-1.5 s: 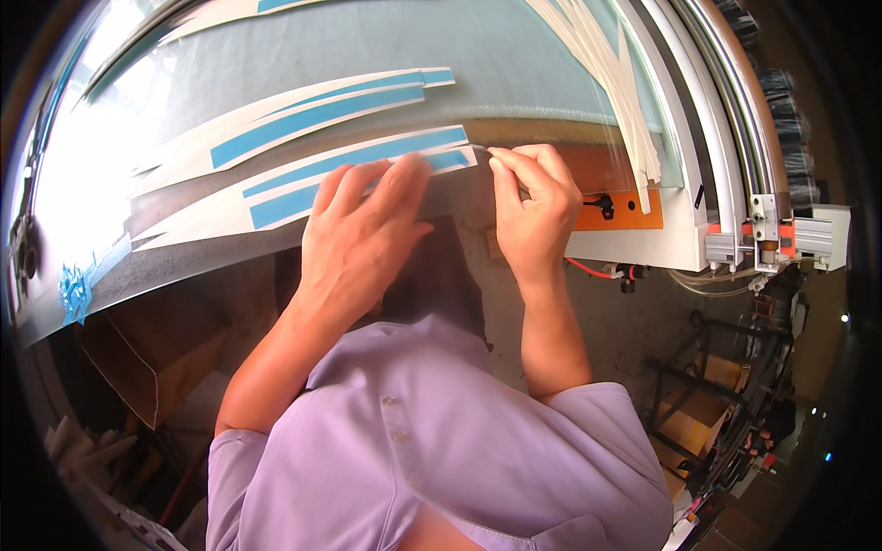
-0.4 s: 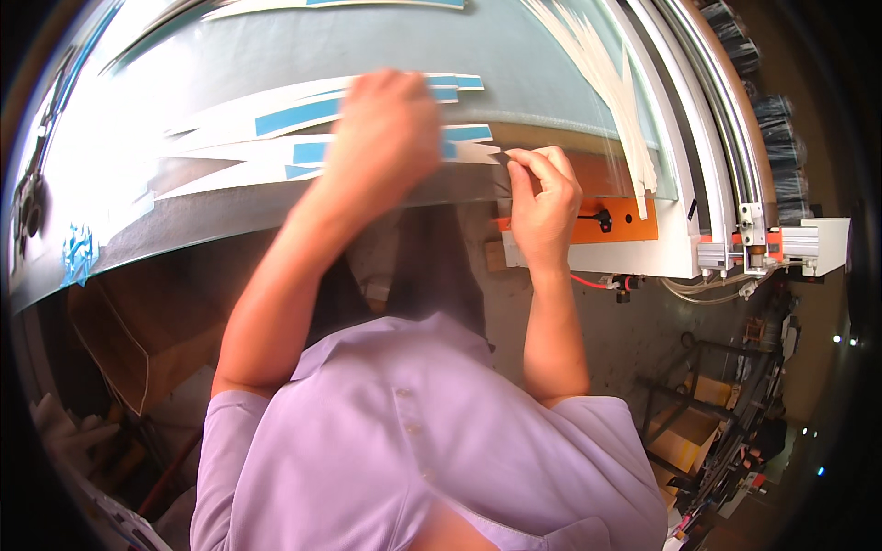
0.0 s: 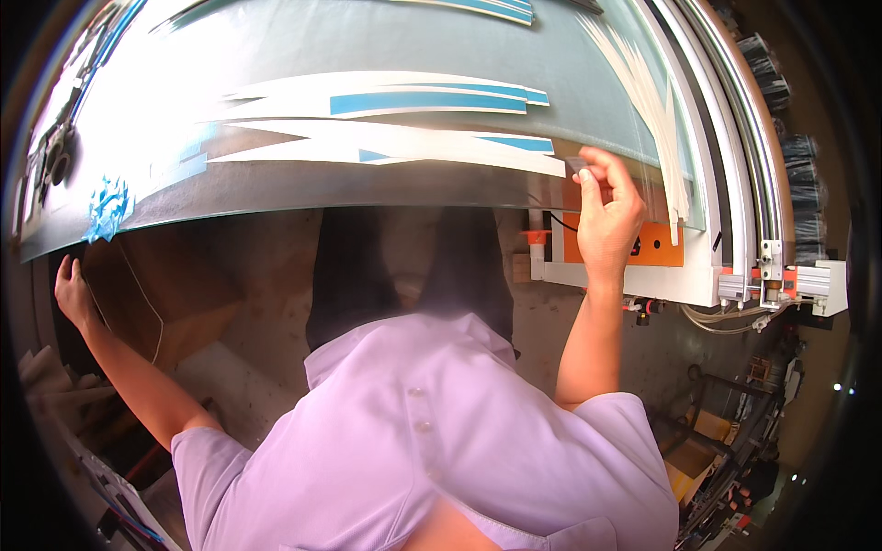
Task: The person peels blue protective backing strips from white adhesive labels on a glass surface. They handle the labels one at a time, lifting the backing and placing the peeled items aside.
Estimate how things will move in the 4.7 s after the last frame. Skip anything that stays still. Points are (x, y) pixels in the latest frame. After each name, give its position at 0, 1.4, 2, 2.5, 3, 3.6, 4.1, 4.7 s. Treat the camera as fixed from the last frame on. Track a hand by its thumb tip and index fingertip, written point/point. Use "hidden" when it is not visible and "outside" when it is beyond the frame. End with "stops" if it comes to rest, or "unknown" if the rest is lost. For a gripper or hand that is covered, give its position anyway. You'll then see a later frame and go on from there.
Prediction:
small metal blade: (575, 164) hidden (567, 158) (545, 162) (547, 161) (552, 157) (553, 157) (561, 162)
tapered white label: (393, 149) (678, 150) hidden hidden hidden hidden hidden hidden
tapered white label: (427, 134) (427, 134) (410, 154) (406, 157) stops
blue backing strip: (510, 142) (510, 142) (403, 162) (398, 165) (393, 165) (404, 160) (401, 157) (454, 158)
left hand: (71, 260)/(67, 259) (334, 203)/(325, 166) (487, 217)/(514, 159) (486, 220)/(512, 163) (501, 195)/(510, 163) (528, 150)/(537, 148) (527, 147)/(531, 148) (302, 124)/(313, 109)
right hand: (584, 174)/(583, 162) (719, 184)/(721, 178) (575, 164)/(586, 146) (548, 168)/(551, 161) (555, 173)/(555, 159) (564, 170)/(561, 157) (563, 169)/(560, 158) (569, 172)/(567, 162)

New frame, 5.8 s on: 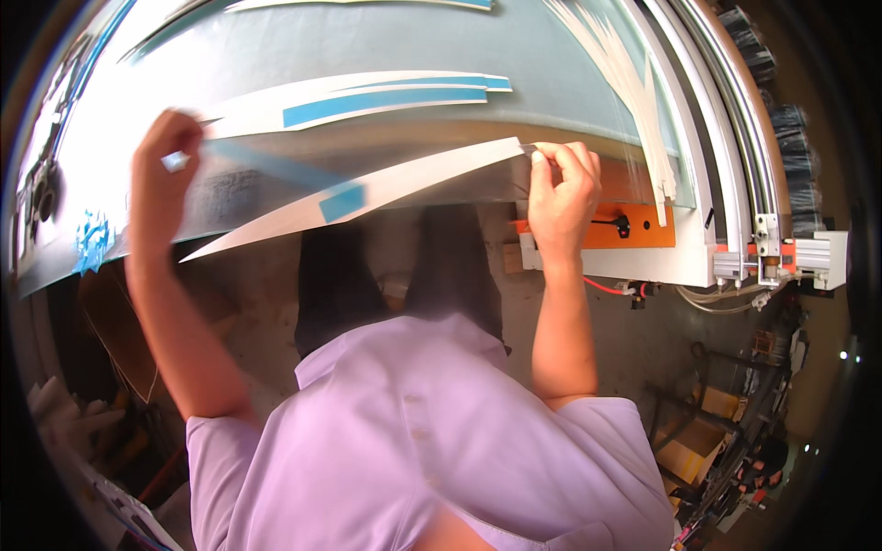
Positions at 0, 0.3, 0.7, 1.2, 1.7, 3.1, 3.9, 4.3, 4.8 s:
small metal blade: (528, 147) (564, 136) (439, 180) (495, 150) (522, 116) (539, 151) (542, 153) (535, 157) (543, 158)
tapered white label: (361, 196) (348, 198) (358, 203) (340, 156) hidden hidden hidden hidden hidden
tapered white label: (335, 107) (335, 107) (335, 107) (335, 107) (379, 162) (367, 169) (373, 168) (382, 164) (375, 160)
blue backing strip: (386, 99) (386, 99) (386, 99) (386, 99) (446, 168) (375, 170) (367, 171) (383, 165) (266, 156)
left hand: (190, 151)/(193, 139) (52, 291)/(49, 282) (118, 276)/(108, 262) (147, 283)/(139, 264) (362, 209)/(378, 168) (470, 220)/(495, 164) (471, 210)/(491, 163) (513, 155)/(517, 149) (181, 147)/(182, 141)
right hand: (538, 155)/(537, 150) (572, 146)/(574, 126) (446, 204)/(440, 184) (491, 169)/(496, 165) (508, 133)/(520, 132) (547, 159)/(551, 151) (547, 167)/(550, 153) (544, 166)/(543, 153) (553, 165)/(554, 158)

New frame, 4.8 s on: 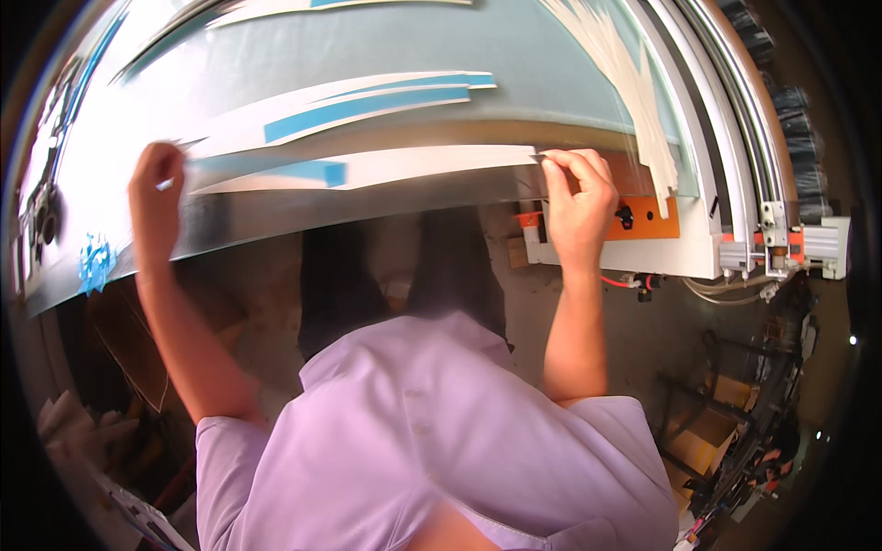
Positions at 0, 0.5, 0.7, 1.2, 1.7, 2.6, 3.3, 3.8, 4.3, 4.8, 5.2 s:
small metal blade: (537, 156) (484, 151) (473, 141) (475, 128) (474, 123) (475, 130) (518, 114) (454, 125) (453, 117) hidden hidden
tapered white label: (361, 168) (305, 181) stops
tapered white label: (317, 118) (317, 118) (317, 118) (312, 170) (314, 171) (309, 164) (316, 159) (337, 151) (339, 147) (350, 169) (347, 170)
blue backing strip: (367, 105) (367, 105) (367, 105) (329, 160) (330, 160) (327, 157) (139, 229) hidden hidden hidden hidden
left hand: (177, 162)/(177, 157) (100, 247)/(93, 230) (363, 166)/(365, 102) (444, 202)/(437, 138) (444, 200)/(438, 137) (440, 126)/(439, 126) (93, 257)/(84, 236) (330, 181)/(319, 141) (361, 170)/(355, 132) (343, 178)/(350, 168) (338, 180)/(347, 166)
right hand: (548, 162)/(549, 155) (498, 154)/(497, 147) (487, 147)/(483, 139) (481, 135)/(481, 126) (483, 129)/(482, 123) (486, 130)/(482, 124) (531, 124)/(522, 114) (437, 150)/(452, 122) (438, 148)/(448, 120) (474, 152)/(477, 156) (467, 161)/(476, 157)

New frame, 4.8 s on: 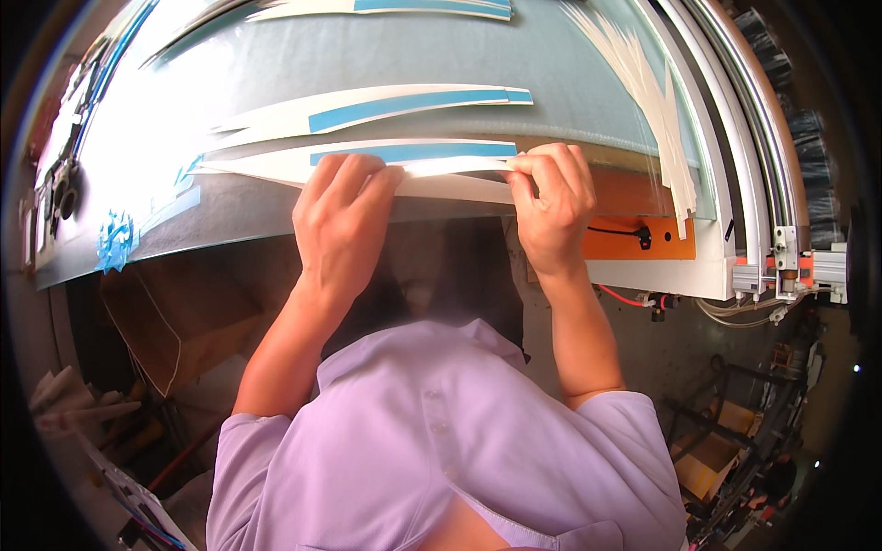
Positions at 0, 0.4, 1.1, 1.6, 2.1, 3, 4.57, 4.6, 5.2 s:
tapered white label: (393, 171) (392, 170) (357, 187) stops
tapered white label: (361, 149) (361, 149) (368, 155) (370, 155) (369, 154) (344, 158) stops
tapered white label: (358, 112) (358, 112) (358, 112) (358, 112) (358, 112) (358, 112) (357, 140) (357, 140) (365, 142)
blue backing strip: (413, 150) (413, 150) (393, 155) (391, 156) (380, 157) (150, 223) hidden hidden hidden
blue backing strip: (409, 101) (409, 101) (409, 101) (409, 101) (409, 101) (409, 101) (385, 135) stops
left hand: (387, 179)/(397, 169) (382, 179)/(393, 167) (481, 199)/(490, 156) (478, 203)/(489, 159) (483, 155)/(493, 142) (88, 262)/(85, 260) (480, 201)/(481, 136) (478, 199)/(481, 135) (499, 127)/(499, 128)
right hand: (513, 165)/(517, 169) (507, 174)/(516, 171) (528, 150)/(531, 143) (526, 154)/(528, 150) (528, 155)/(527, 148) (528, 159)/(529, 156) (533, 142)/(530, 132) (536, 141)/(533, 131) (533, 144)/(528, 138)

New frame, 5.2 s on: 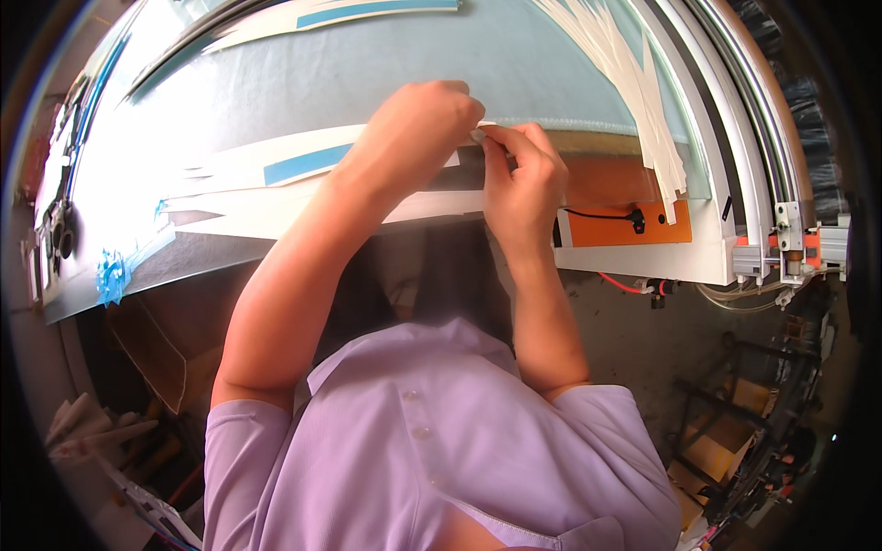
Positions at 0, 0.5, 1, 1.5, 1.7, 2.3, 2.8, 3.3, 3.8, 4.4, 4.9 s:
small metal blade: (477, 134) (480, 131) (479, 110) (437, 113) (445, 102) (493, 122) (476, 134) stops
tapered white label: (317, 161) (301, 158) (318, 152) (309, 144) (305, 143) (306, 205) stops
tapered white label: hidden hidden hidden hidden (362, 145) (314, 163) (316, 164) (315, 164) (312, 164) (298, 165) (342, 156)
blue backing strip: (338, 154) (414, 135) (154, 240) hidden hidden hidden hidden hidden hidden hidden hidden
blue backing strip: hidden hidden hidden hidden (389, 136) (327, 158) (337, 157) (331, 158) (325, 160) (299, 165) (370, 144)
left hand: (450, 127)/(450, 128) (385, 115)/(386, 105) (85, 310)/(73, 305) (286, 179)/(288, 150) (277, 169)/(286, 144) (428, 193)/(430, 136) (437, 191)/(439, 140) (432, 180)/(438, 137) (429, 169)/(437, 135) (445, 121)/(444, 125) (356, 102)/(353, 101)
right hand: (490, 140)/(484, 134) (495, 137)/(489, 134) (487, 128)/(477, 110) (445, 130)/(445, 128) (449, 123)/(444, 117) (503, 131)/(505, 121) (484, 141)/(483, 137) (492, 140)/(489, 129) (493, 137)/(490, 126) stops

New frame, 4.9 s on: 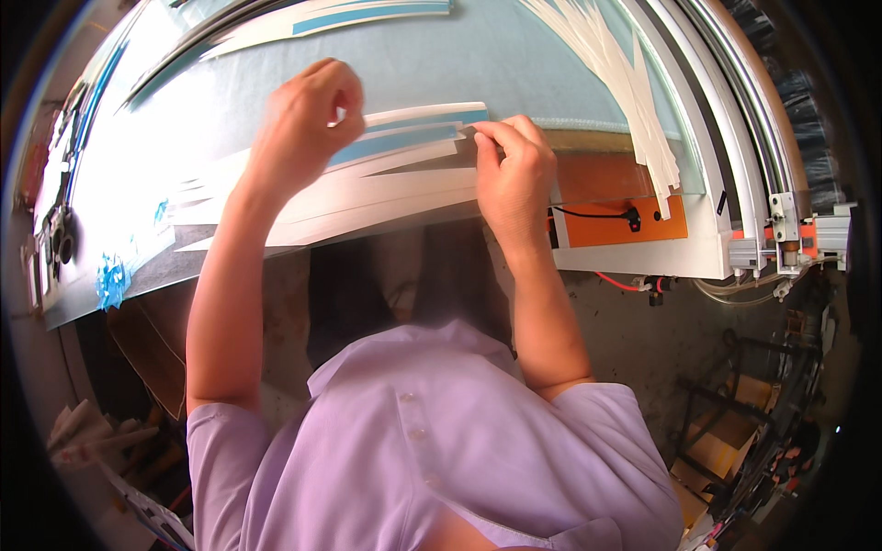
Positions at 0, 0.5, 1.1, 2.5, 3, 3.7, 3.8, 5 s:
small metal blade: (467, 129) (454, 131) (461, 130) (486, 141) (493, 125) (485, 129) stops
tapered white label: (338, 160) (308, 166) (300, 171) (309, 183) stops
tapered white label: (379, 125) (379, 125) (379, 125) (379, 125) (330, 157) (329, 156) (331, 157) (323, 159)
blue backing strip: (365, 147) (319, 161) (305, 168) (163, 226) hidden hidden hidden hidden
left hand: (351, 106)/(348, 105) (425, 131)/(431, 131) (435, 123)/(444, 121) (147, 197)/(141, 161) (457, 193)/(451, 142) (458, 190)/(451, 141) (458, 192)/(452, 144) (447, 168)/(451, 140)
right hand: (480, 135)/(475, 128) (468, 138)/(462, 132) (471, 137)/(467, 130) (497, 145)/(494, 137) (504, 130)/(503, 123) (492, 135)/(494, 131) stops

